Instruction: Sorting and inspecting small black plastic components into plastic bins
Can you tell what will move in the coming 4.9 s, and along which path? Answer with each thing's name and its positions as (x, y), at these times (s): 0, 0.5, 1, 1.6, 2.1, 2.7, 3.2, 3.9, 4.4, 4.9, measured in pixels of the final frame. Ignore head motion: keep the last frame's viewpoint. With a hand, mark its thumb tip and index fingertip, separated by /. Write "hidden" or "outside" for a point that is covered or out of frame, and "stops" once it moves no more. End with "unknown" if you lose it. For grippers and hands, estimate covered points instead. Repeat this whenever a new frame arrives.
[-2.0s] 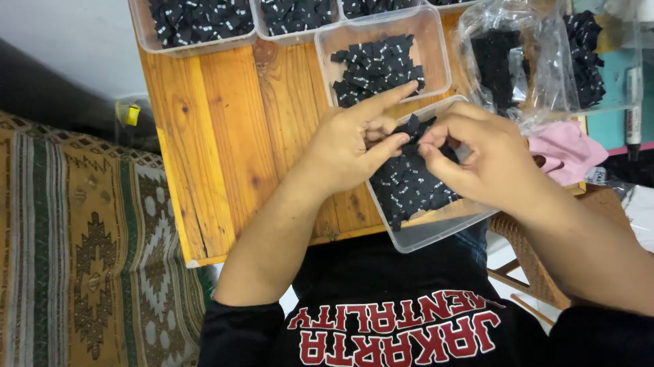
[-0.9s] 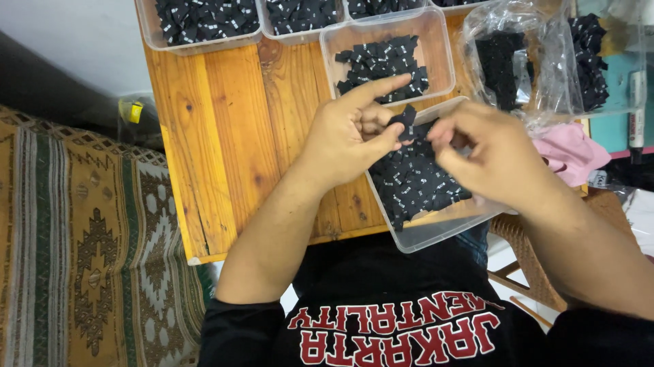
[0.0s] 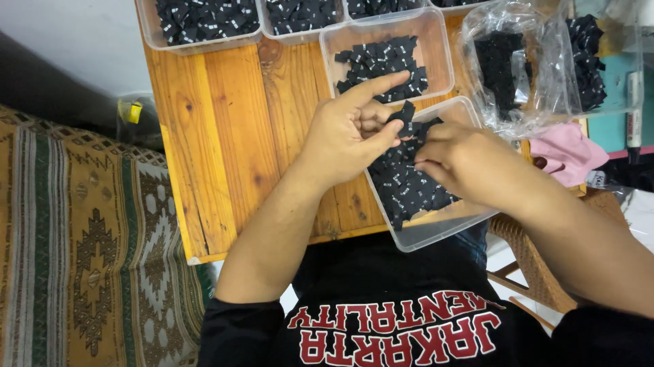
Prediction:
clear square plastic bin of black pieces: (430, 174) (430, 174) (430, 174) (430, 174) (428, 175) (425, 173) (425, 173) (427, 173) (441, 195) (434, 197)
bunch of small black tags: (403, 119) (406, 120) (406, 122) (392, 107) (384, 68) hidden hidden hidden hidden hidden
small black tag: hidden hidden hidden hidden hidden hidden hidden (367, 119) (376, 130) hidden
left hand: (400, 124)/(409, 75) (402, 127)/(412, 78) (409, 133)/(411, 79) (390, 111)/(389, 56) (398, 67)/(405, 15) (396, 90)/(408, 62) (386, 99)/(393, 78) (359, 101)/(360, 96) (362, 147)/(374, 122) (365, 144)/(364, 147)
right hand: (420, 169)/(419, 165) (415, 129)/(420, 129) (416, 129)/(426, 108) (472, 188)/(475, 165) (445, 247)/(458, 211) (466, 180)/(464, 166) (410, 168)/(415, 164) (423, 261)/(404, 220) (450, 258)/(445, 248) (446, 258)/(443, 252)

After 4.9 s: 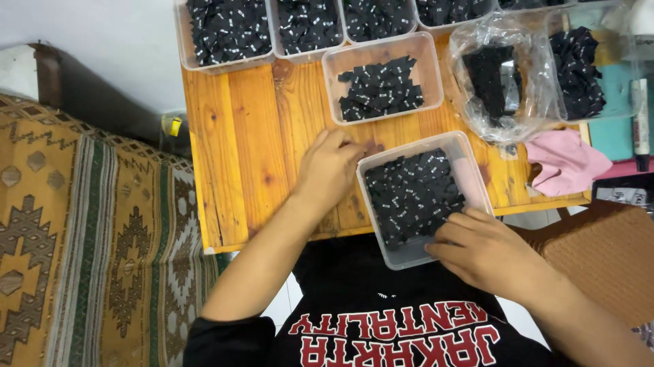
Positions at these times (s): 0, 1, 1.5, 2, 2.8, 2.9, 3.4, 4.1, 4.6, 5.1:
clear square plastic bin of black pieces: (425, 200) (404, 185) stops
bunch of small black tags: hidden hidden hidden hidden (395, 169) (396, 172) (400, 165) (425, 157) (402, 156) (388, 134)
left hand: (361, 149)/(360, 153) (338, 86)/(343, 77) (349, 98)/(354, 83) (355, 102)/(360, 89) (391, 176)/(393, 164) (391, 184)/(389, 167) (393, 168)/(401, 158) (383, 152)/(388, 157) (394, 169)/(401, 151) (378, 127)/(384, 117)
right hand: (433, 256)/(432, 252) (440, 177)/(437, 170) (407, 168)/(396, 156) (404, 178)/(387, 174) (409, 191)/(406, 177) (410, 187)/(421, 173) (412, 183)/(403, 145) (433, 160)/(426, 149) (411, 171)/(406, 146) (418, 153)/(422, 128)

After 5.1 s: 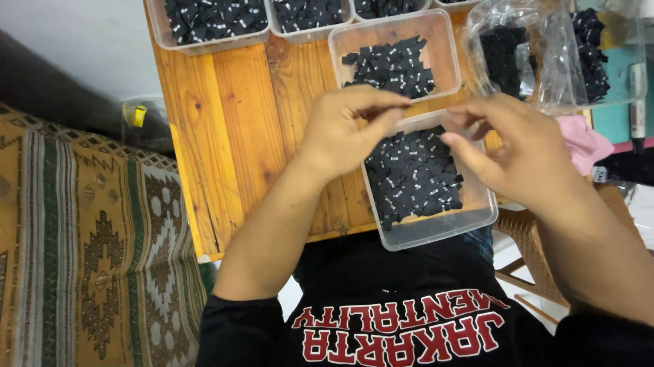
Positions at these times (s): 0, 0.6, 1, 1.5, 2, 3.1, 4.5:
bunch of small black tags: (415, 122) (395, 94) (392, 90) (389, 90) (392, 95) (389, 89) (385, 84)
left hand: (402, 114)/(410, 103) (390, 97)/(391, 85) (385, 94)/(387, 80) (390, 97)/(389, 86) (394, 99)/(394, 94) (388, 96)/(387, 88) (383, 93)/(383, 81)
right hand: (447, 143)/(450, 115) (411, 143)/(401, 144) (409, 150)/(413, 143) (441, 167)/(428, 140) (433, 191)/(390, 170) (432, 162)/(413, 149) (409, 166)/(395, 164)

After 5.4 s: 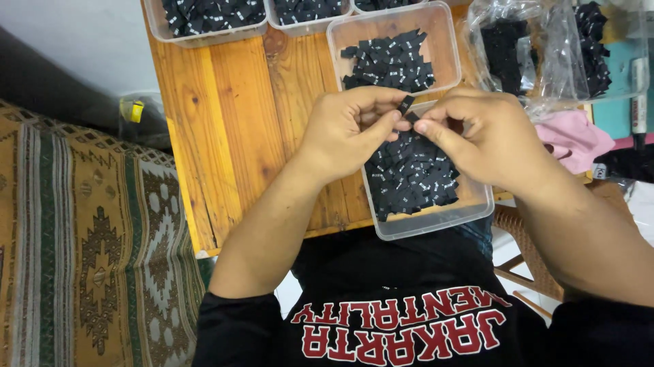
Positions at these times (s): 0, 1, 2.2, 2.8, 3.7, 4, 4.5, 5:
bunch of small black tags: (406, 106) (395, 91) (398, 103) (403, 110) (405, 117) (401, 108) stops
left hand: (399, 116)/(408, 98) (389, 95)/(390, 85) (394, 110)/(398, 96) (399, 118)/(406, 99) (401, 126)/(409, 102) (395, 115)/(403, 93) stops
right hand: (418, 127)/(422, 126) (415, 179)/(423, 182) (417, 158)/(426, 160) (424, 157)/(420, 153) (417, 137)/(420, 139) (432, 170)/(421, 162) (437, 218)/(426, 195) (420, 200)/(431, 200)

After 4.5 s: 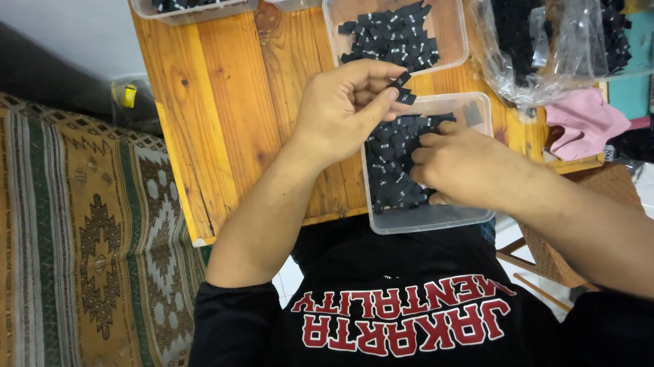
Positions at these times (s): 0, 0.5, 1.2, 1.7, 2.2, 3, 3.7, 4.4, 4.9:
bunch of small black tags: (404, 88) (402, 89) (414, 103) (412, 100) (407, 95) (414, 98) (401, 88) (401, 91) (405, 96)
left hand: (396, 94)/(405, 73) (396, 94)/(405, 75) (408, 109)/(418, 85) (406, 105)/(416, 83) (401, 99)/(411, 78) (407, 107)/(415, 82) (398, 98)/(400, 66) (397, 101)/(402, 69) (404, 109)/(410, 76)
right hand: (440, 204)/(429, 180) (423, 185)/(434, 186) (431, 140)/(430, 135) (438, 153)/(444, 135) (427, 154)/(420, 117) (419, 105)/(440, 89) (404, 136)/(398, 128) (407, 136)/(415, 140) (410, 121)/(422, 113)

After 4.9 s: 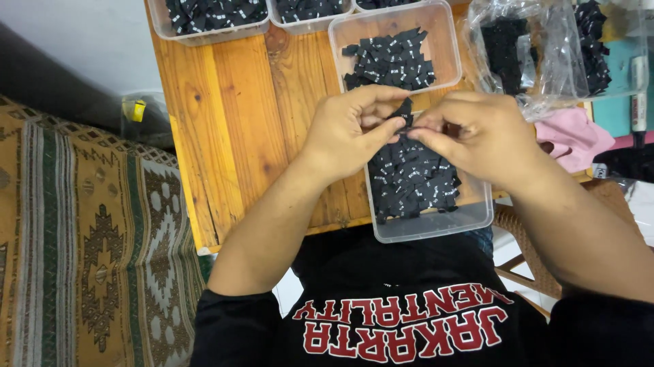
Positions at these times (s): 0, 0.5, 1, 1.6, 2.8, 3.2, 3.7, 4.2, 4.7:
right hand: (409, 136)/(420, 129) (419, 117)/(424, 114) (437, 165)/(431, 164) (420, 156)/(432, 162) (437, 176)/(423, 174) (434, 167)/(412, 157) (420, 161)/(416, 155) (414, 131)/(420, 129) (425, 165)/(424, 154)

